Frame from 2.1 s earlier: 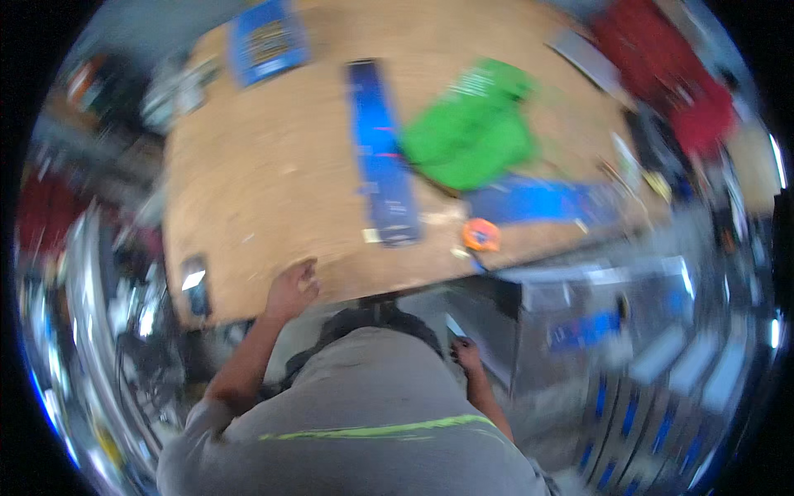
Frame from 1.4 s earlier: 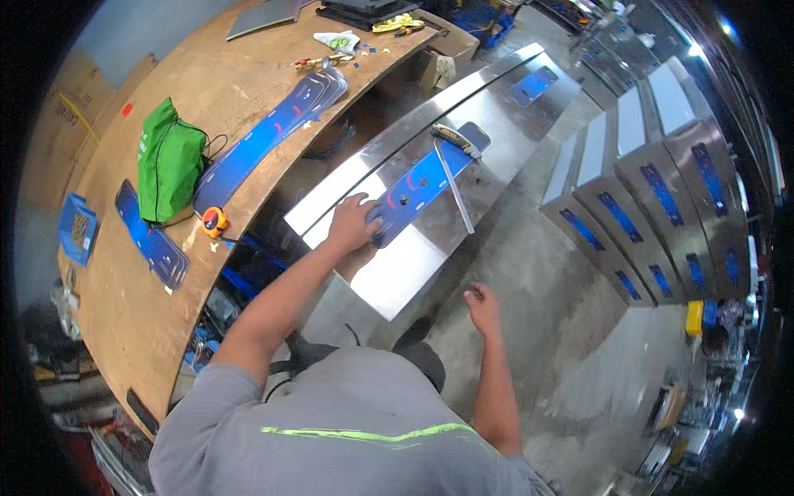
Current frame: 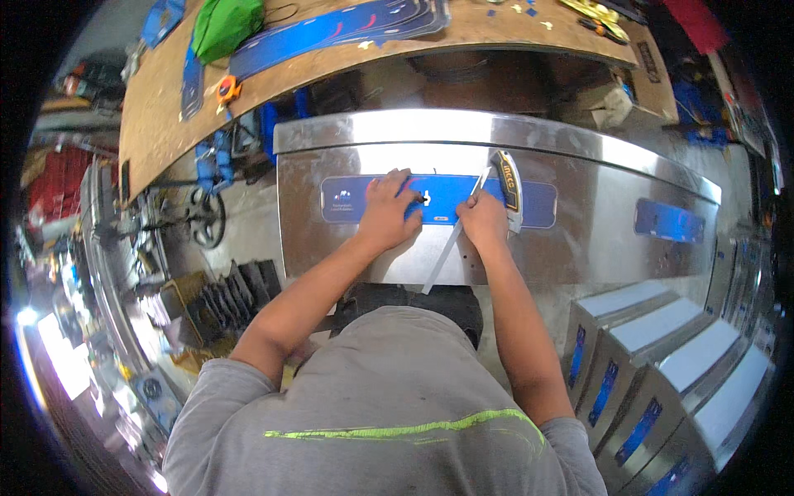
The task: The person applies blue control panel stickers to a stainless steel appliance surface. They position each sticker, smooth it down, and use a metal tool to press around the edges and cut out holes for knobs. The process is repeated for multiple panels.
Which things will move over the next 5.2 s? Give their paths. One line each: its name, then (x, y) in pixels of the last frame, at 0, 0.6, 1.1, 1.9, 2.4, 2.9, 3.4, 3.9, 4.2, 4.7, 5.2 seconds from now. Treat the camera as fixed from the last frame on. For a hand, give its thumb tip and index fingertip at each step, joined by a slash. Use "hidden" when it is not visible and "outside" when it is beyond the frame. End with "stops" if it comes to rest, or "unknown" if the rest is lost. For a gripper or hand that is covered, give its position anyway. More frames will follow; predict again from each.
long flat metal strip tool: (455, 232) (464, 243) (527, 185) (494, 230) (490, 183) (495, 189) (494, 221) (478, 254) (479, 253) (463, 267) (473, 267)
left hand: (416, 213)/(413, 193) (418, 219)/(420, 201) (420, 216)/(424, 200) (421, 206)/(421, 169) stops
right hand: (461, 204)/(472, 205) (461, 200)/(461, 179) (478, 206)/(473, 193) (447, 208)/(443, 206) (439, 202)/(443, 202) (441, 204)/(447, 204) (441, 204)/(444, 208) (436, 210)/(439, 212) (441, 210)/(443, 210) (434, 211)/(437, 213) (439, 211)/(444, 211)

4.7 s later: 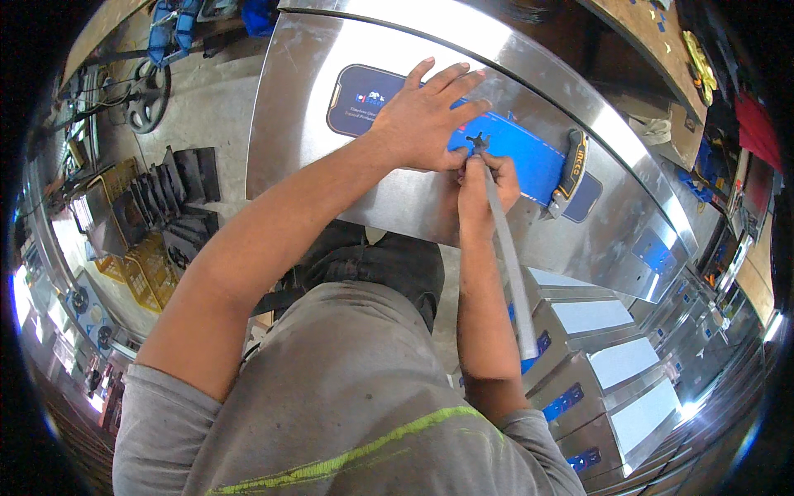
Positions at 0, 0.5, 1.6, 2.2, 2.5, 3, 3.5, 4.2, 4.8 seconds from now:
long flat metal strip tool: (509, 248) (519, 251) (528, 203) (593, 252) (581, 263) (518, 258) (541, 280) (556, 276) (574, 280)
black and yellow utility knife: (571, 171) (571, 171) (564, 159) (581, 212) (559, 210) (477, 179) (514, 193) (539, 209) (560, 223)
left hand: (460, 148)/(486, 105) (459, 147)/(485, 105) (461, 102)/(454, 82) (240, 109)/(214, 99) (389, 109)/(369, 66) (426, 121)/(413, 56) (423, 115)/(416, 54) (413, 109)/(402, 49) (405, 105)/(393, 39)
right hand: (474, 156)/(476, 159) (479, 158)/(484, 159) (547, 170)/(571, 170) (577, 212)/(578, 199) (555, 210)/(559, 196) (472, 186)/(485, 169) (509, 197)/(521, 184) (532, 209)/(539, 198) (554, 223)/(558, 211)

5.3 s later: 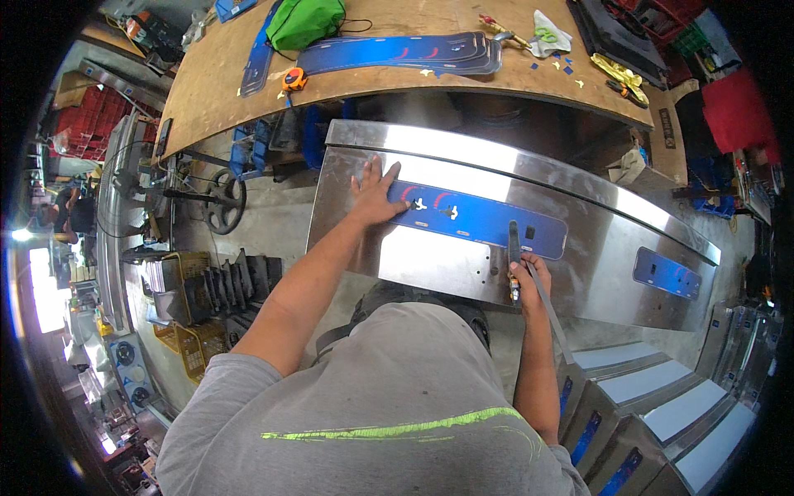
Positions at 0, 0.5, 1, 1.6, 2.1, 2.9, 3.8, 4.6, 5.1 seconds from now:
long flat metal strip tool: (550, 308) (549, 304) (548, 298) (478, 277) (571, 282) (590, 245) (595, 258) (591, 246) (602, 262)
black and yellow utility knife: (514, 260) (505, 254) (506, 251) (480, 218) (405, 199) (349, 209) (341, 208) stops
left hand: (407, 208)/(395, 165) (409, 209)/(398, 163) (397, 213)/(395, 187) (437, 205)/(430, 203) (353, 172)/(362, 178) (355, 203)/(364, 205) (358, 202)/(366, 208) stops
right hand: (512, 266)/(518, 257) (507, 261)/(513, 252) (505, 258)/(512, 248) (444, 231)/(452, 218) (540, 250)/(539, 237) (545, 237)/(543, 236) stops

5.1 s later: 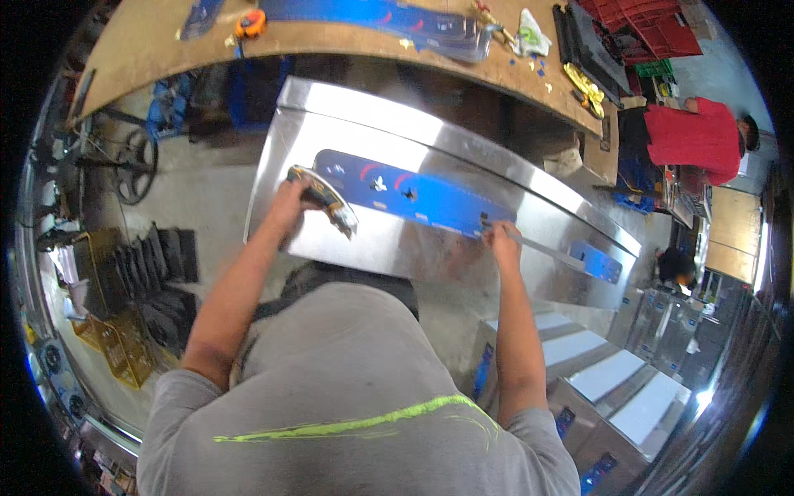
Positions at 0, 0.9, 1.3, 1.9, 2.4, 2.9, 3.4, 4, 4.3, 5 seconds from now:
long flat metal strip tool: (542, 249) (457, 389) (461, 395) (522, 378) (594, 339) (601, 301) (618, 285) (616, 290) (616, 291) (618, 279)
black and yellow utility knife: (324, 198) (355, 16) (390, 25) (507, 99) hidden hidden hidden hidden hidden hidden
left hand: (306, 177)/(315, 184) (317, 14)/(319, 19) (333, 28)/(320, 11) (540, 263)/(544, 256) (592, 263)/(598, 254) (593, 267)/(597, 258) (593, 269)/(598, 260) stops
right hand: (494, 223)/(489, 225) (458, 352)/(460, 349) (472, 361)/(467, 358) (524, 341)/(522, 335) (593, 306)/(590, 302) (594, 272)/(594, 269) (602, 268)/(598, 267) stops

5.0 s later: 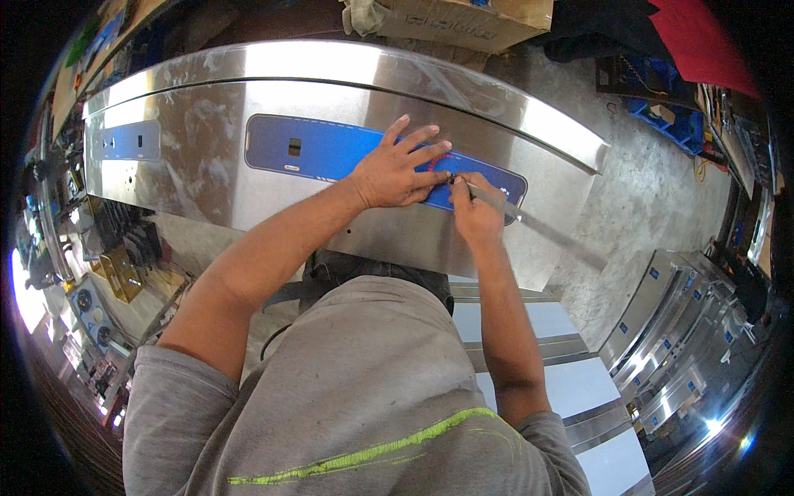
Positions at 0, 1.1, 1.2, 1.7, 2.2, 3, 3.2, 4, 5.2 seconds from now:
long flat metal strip tool: (527, 219) (523, 253) (524, 258) (552, 254) (537, 247) (524, 245) (524, 244) (530, 237) (527, 231)
left hand: (425, 189)/(446, 177) (427, 188)/(446, 174) (427, 187)/(445, 173) (432, 186)/(453, 172) (426, 183)/(448, 168) (484, 187)/(504, 191) (481, 183)/(506, 189) (481, 178)/(495, 199) (480, 177)/(493, 200)
right hand: (458, 181)/(455, 181) (473, 192)/(478, 192) (472, 186)/(476, 187) (480, 177)/(482, 174) (465, 173)/(473, 182) (471, 171)/(478, 170) (467, 171)/(472, 175) (471, 167)/(475, 173) (468, 165)/(476, 169)

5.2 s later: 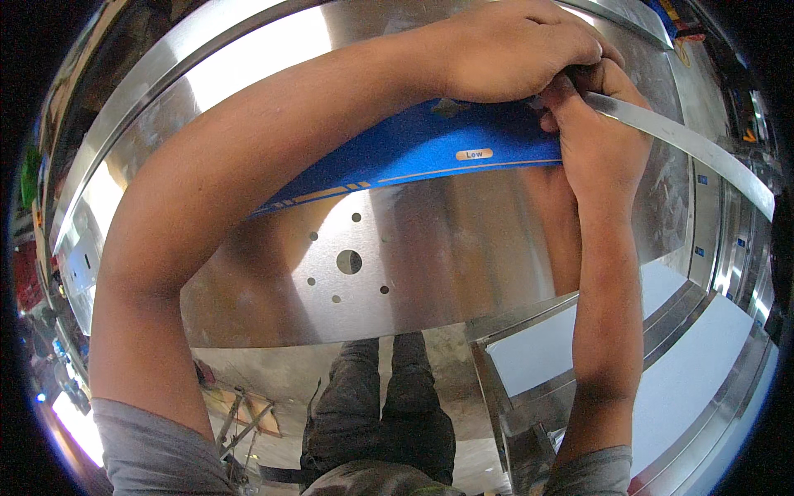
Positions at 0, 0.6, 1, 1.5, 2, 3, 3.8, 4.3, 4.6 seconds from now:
long flat metal strip tool: (682, 138) (683, 149) (686, 151) (695, 157) (703, 165) (701, 169) (699, 168) (718, 170) (721, 165)
left hand: (599, 46)/(624, 100) (596, 56)/(608, 73) (594, 54)/(603, 74) (593, 55)/(603, 73) (593, 53)/(604, 74) (597, 52)/(609, 72) (597, 50)/(611, 74) (596, 51)/(609, 73) (595, 47)/(608, 66)

